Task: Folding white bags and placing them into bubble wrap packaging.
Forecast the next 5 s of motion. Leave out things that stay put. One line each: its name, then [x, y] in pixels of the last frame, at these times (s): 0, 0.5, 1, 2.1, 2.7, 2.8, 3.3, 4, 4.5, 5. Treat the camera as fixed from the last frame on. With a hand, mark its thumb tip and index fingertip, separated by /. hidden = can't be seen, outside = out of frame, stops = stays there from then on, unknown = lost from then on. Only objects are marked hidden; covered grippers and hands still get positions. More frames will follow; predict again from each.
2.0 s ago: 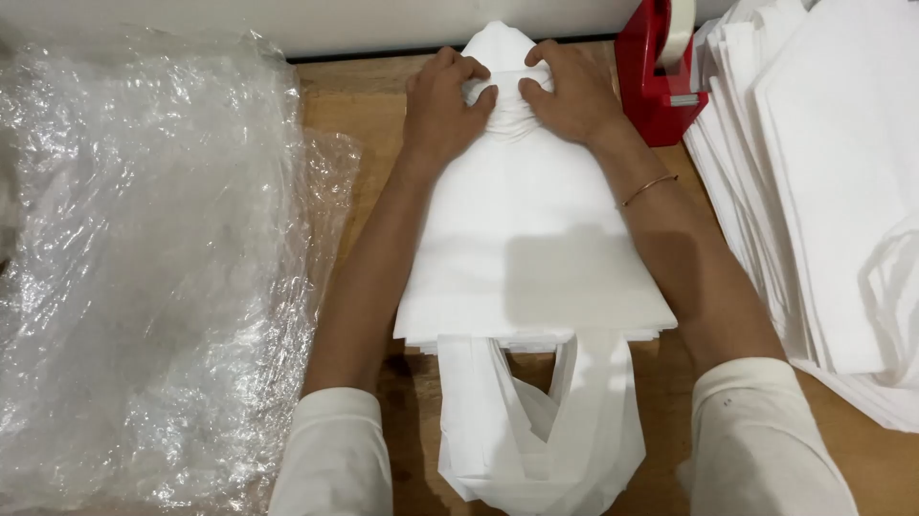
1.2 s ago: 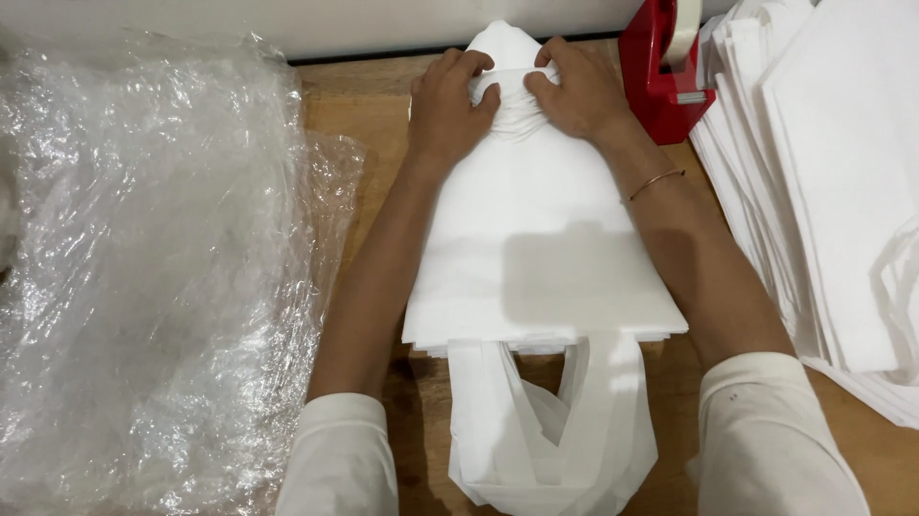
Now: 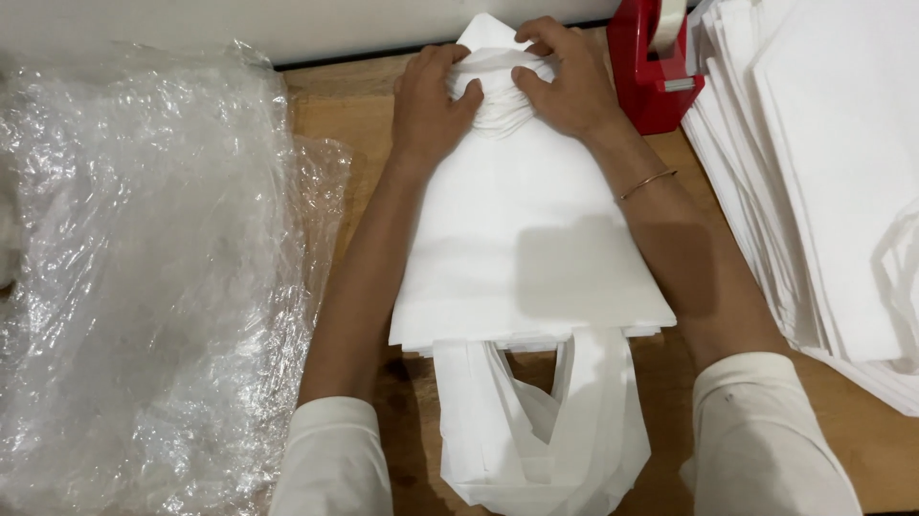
left hand: [474, 85]/[468, 57] [473, 85]/[471, 84] [475, 76]/[464, 96] [468, 80]/[458, 39] [470, 84]/[472, 81] [466, 86]/[470, 83] [474, 85]/[467, 67] [471, 84]/[463, 55] [470, 82]/[459, 47] [470, 82]/[458, 36]
right hand: [519, 73]/[518, 44] [525, 71]/[509, 80] [505, 67]/[522, 61] [510, 66]/[514, 64] [509, 67]/[527, 64] [510, 66]/[518, 60] [506, 76]/[511, 71] [511, 74]/[517, 54] [509, 69]/[515, 32] [508, 68]/[517, 63]

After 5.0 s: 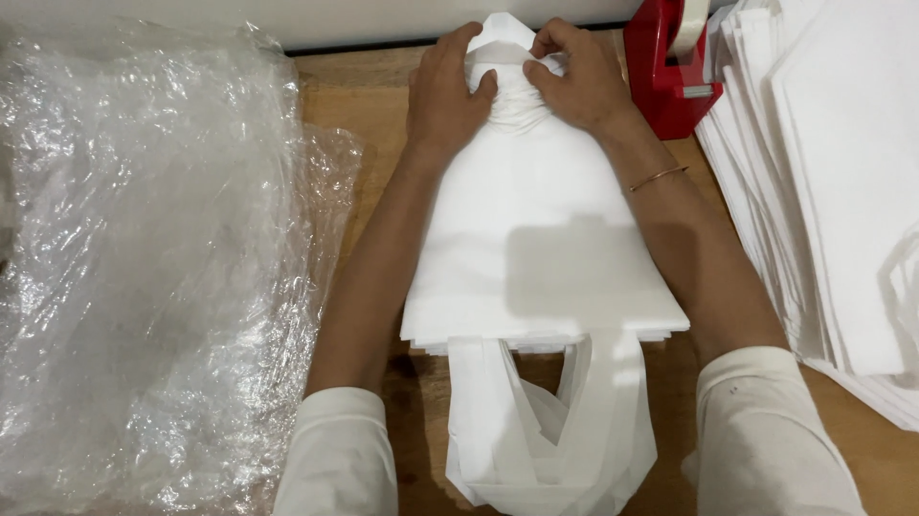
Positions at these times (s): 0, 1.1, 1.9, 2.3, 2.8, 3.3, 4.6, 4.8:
left hand: [489, 76]/[478, 29] [495, 57]/[488, 88] [492, 76]/[485, 56] [491, 73]/[477, 40] [490, 74]/[491, 62] [492, 77]/[491, 73] [491, 66]/[475, 34] [492, 65]/[476, 24]
right hand: [528, 64]/[537, 60] [520, 72]/[531, 62] [521, 69]/[538, 32] [522, 70]/[536, 61] [523, 67]/[518, 41] [515, 37]/[553, 67] [516, 56]/[526, 30] [513, 56]/[522, 46]

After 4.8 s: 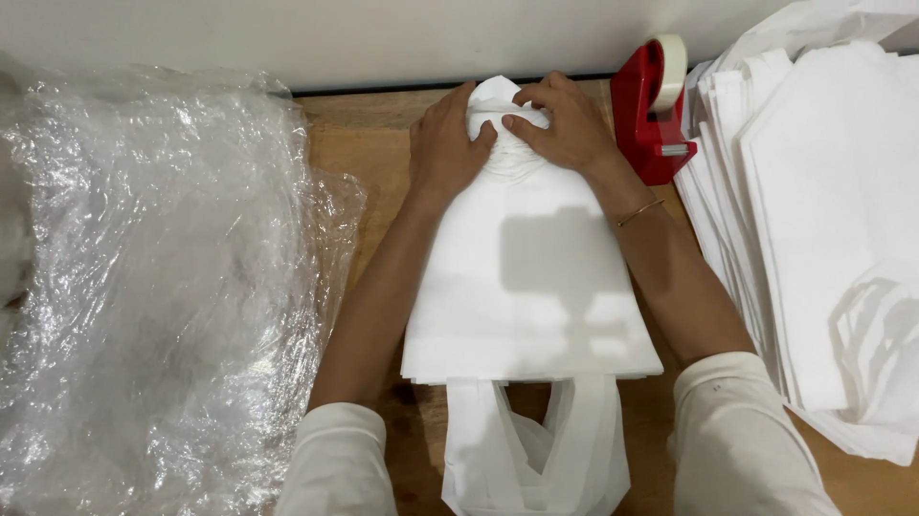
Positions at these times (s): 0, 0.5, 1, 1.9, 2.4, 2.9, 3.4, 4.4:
left hand: [488, 125]/[473, 86] [484, 125]/[490, 113] [485, 128]/[492, 122] stops
right hand: [507, 119]/[515, 108] [509, 115]/[514, 113] [510, 117]/[519, 125] [513, 99]/[532, 113] [518, 99]/[530, 116] [516, 103]/[522, 104] [517, 112]/[519, 105] [513, 129]/[520, 135]

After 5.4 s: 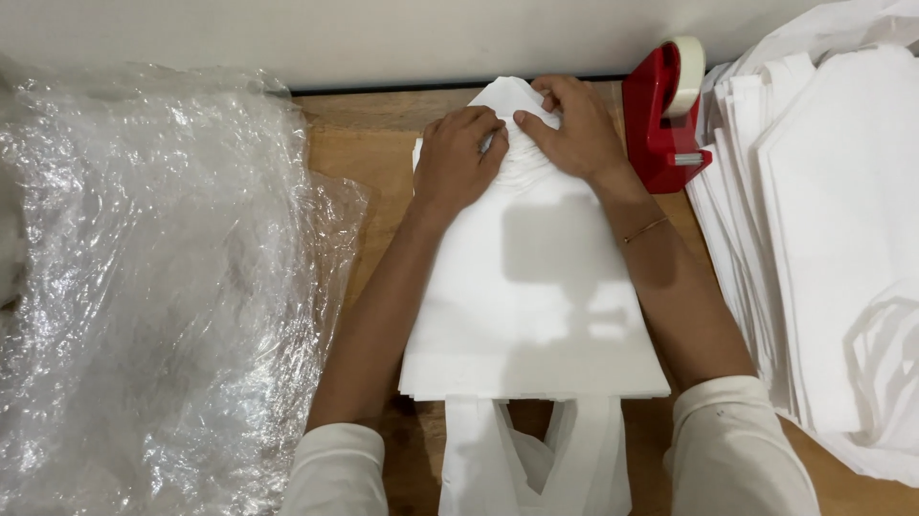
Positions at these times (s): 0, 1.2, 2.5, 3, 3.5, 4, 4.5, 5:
stack of white tote bags: [530, 317] [528, 317] [528, 318] [529, 315] [530, 315] [530, 307] [530, 302] [532, 298]
left hand: [500, 131]/[497, 142] [499, 138]/[503, 121] [497, 134]/[498, 101] [497, 110]/[508, 113] [494, 121]/[470, 77] [510, 144]/[494, 105] [512, 149]/[495, 120] [520, 144]/[501, 150]
right hand: [519, 116]/[531, 94] [532, 100]/[524, 118] [534, 119]/[517, 117] [525, 126]/[518, 109] [544, 91]/[532, 78] [518, 119]/[525, 76] [512, 129]/[521, 84] [534, 289]/[541, 216]

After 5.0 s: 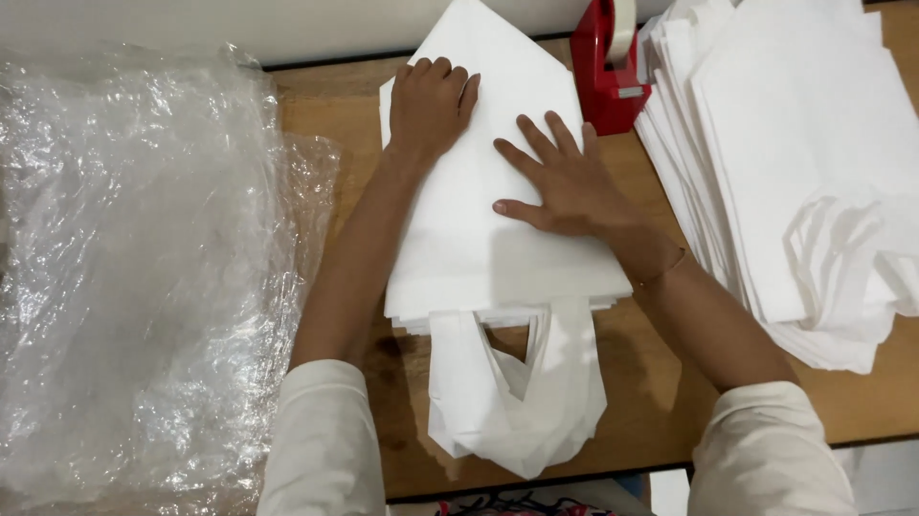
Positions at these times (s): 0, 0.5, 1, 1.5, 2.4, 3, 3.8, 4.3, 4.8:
clear plastic packaging bag: [141, 269] [141, 269] [141, 269] [141, 269] [141, 269] [141, 269] [161, 295] [164, 306] [180, 302]
left hand: [474, 79]/[458, 89] [370, 209]/[357, 171] [376, 240]/[378, 195] [392, 238]/[387, 193] [365, 251]/[341, 206] [262, 439]/[250, 404] [201, 481]/[190, 461] outside [311, 480]/[248, 455]
right hand: [497, 205]/[498, 142] [595, 169]/[600, 121] [628, 220]/[594, 179] [638, 214]/[595, 177] [652, 207]/[641, 161] [329, 435]/[311, 395] [211, 432]/[216, 414] [147, 474]/[89, 482] outside

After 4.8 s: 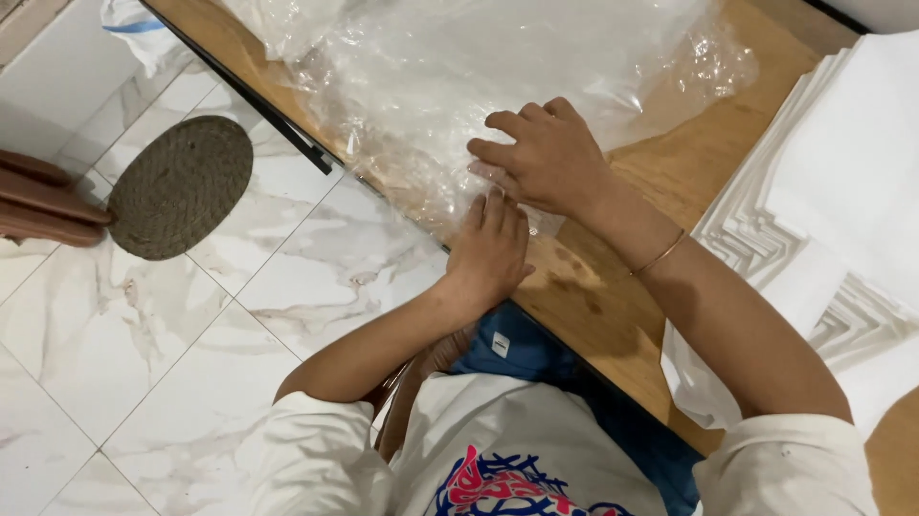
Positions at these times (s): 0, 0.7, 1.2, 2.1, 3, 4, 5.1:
clear plastic packaging bag: [517, 72] [514, 74] [517, 53] outside outside [643, 62] [671, 93]
left hand: [531, 266]/[519, 205] [506, 206]/[491, 154] [437, 168]/[423, 121] [375, 71]/[341, 31] unknown
right hand: [477, 161]/[477, 145] [513, 29]/[490, 19] [508, 18]/[504, 43] outside outside [755, 192]/[762, 185] [674, 182]/[683, 163]

